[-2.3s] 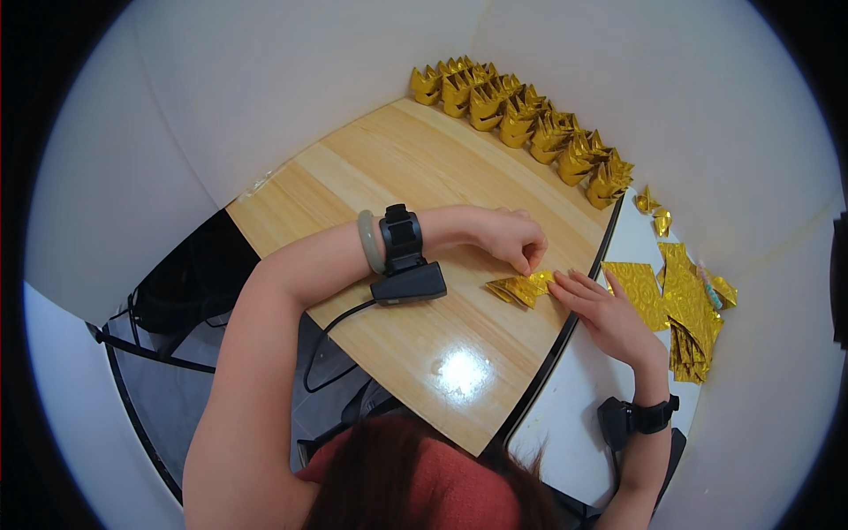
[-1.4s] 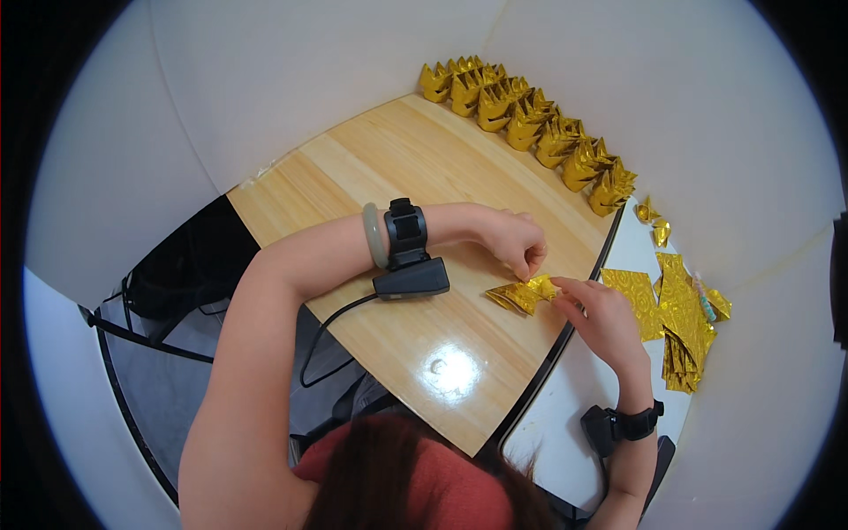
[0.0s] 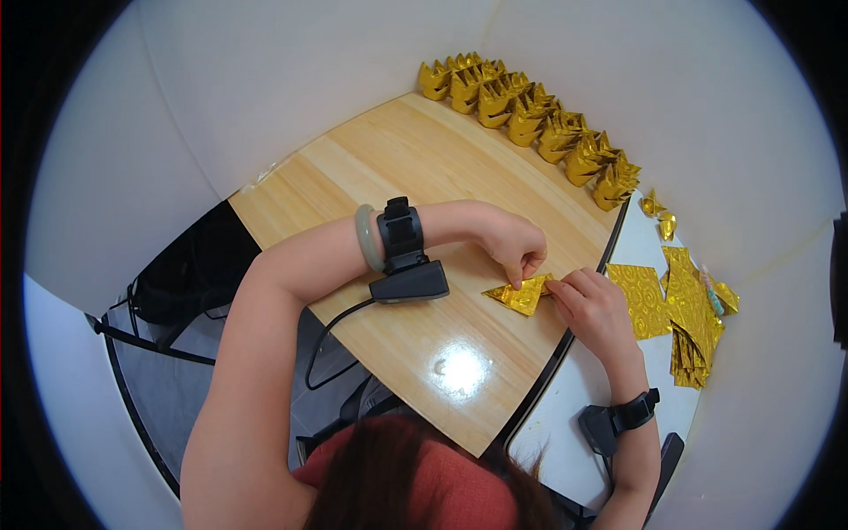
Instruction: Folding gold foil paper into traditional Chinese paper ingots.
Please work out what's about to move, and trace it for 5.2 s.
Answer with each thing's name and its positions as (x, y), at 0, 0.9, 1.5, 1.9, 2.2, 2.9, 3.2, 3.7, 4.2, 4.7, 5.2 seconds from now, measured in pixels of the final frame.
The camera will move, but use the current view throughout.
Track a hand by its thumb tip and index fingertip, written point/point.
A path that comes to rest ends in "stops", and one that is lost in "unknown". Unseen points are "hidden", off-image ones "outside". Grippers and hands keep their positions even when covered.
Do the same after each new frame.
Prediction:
folded gold foil paper ingot: (522, 294) (536, 291) (531, 277) (534, 280) (535, 281) (543, 280) (537, 281) (532, 277) stops
left hand: (513, 292)/(517, 277) (541, 285)/(551, 268) (519, 251)/(531, 266) (513, 268)/(531, 266) (508, 277)/(526, 269) (528, 274)/(534, 270) (527, 271)/(536, 269) stops
right hand: (563, 300)/(556, 288) (552, 277)/(566, 261) (560, 297)/(547, 281) (573, 308)/(562, 297) (565, 307)/(565, 294) (565, 288)/(588, 243) (558, 291)/(569, 250) (559, 287)/(556, 275) (550, 290)/(550, 280) (551, 288)/(551, 278) (537, 290)/(554, 271)

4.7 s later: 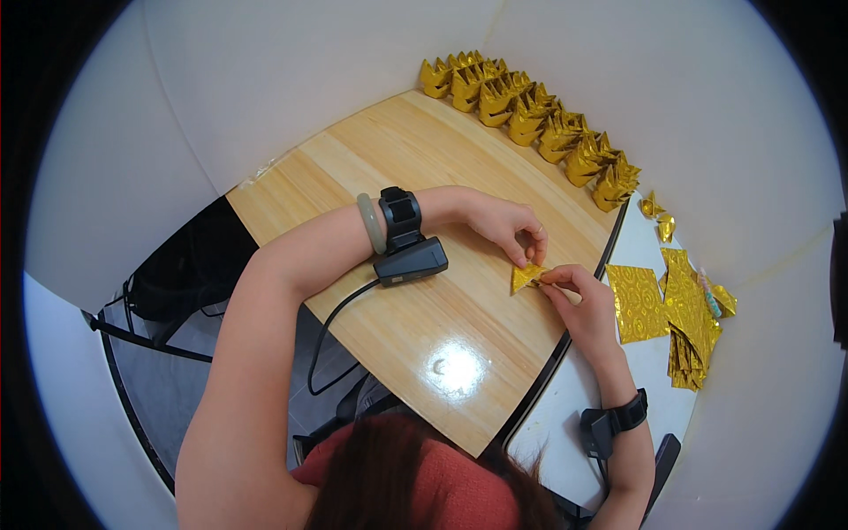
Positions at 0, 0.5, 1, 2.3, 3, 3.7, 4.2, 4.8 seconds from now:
folded gold foil paper ingot: (527, 277) (527, 278) (546, 264) (570, 246) (565, 250) (561, 256) (572, 252) (574, 255)
left hand: (521, 270)/(536, 264) (521, 269)/(535, 265) (545, 269)/(538, 262) (569, 238)/(567, 230) (560, 240)/(567, 233) (563, 248)/(564, 245) (567, 234)/(573, 233) (570, 232)/(577, 238)
right hand: (551, 288)/(551, 278) (537, 290)/(554, 272) (550, 274)/(562, 268) (583, 256)/(570, 262) (580, 257)/(570, 261) (575, 257)/(568, 259) (589, 251)/(575, 242) (593, 253)/(580, 249)

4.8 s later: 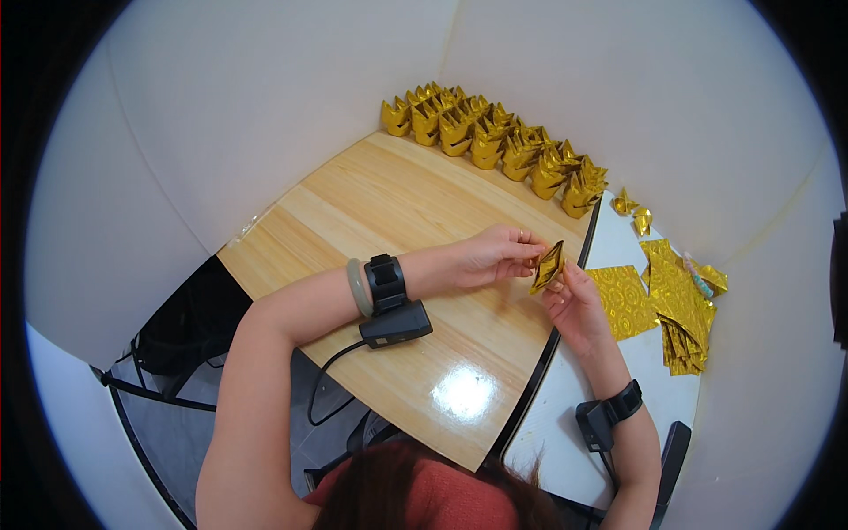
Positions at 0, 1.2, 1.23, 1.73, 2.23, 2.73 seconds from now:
folded gold foil paper ingot: (547, 268) (544, 263) (545, 263) (517, 294) stops
left hand: (540, 247)/(548, 251) (543, 243)/(550, 248) (541, 243)/(547, 249) (527, 269)/(530, 263) (492, 293)/(504, 289) (495, 294)/(505, 292)
right hand: (565, 263)/(552, 261) (572, 269)/(567, 245) (569, 270)/(569, 244) (531, 304)/(534, 278) (525, 324)/(529, 293) (530, 322)/(538, 293)

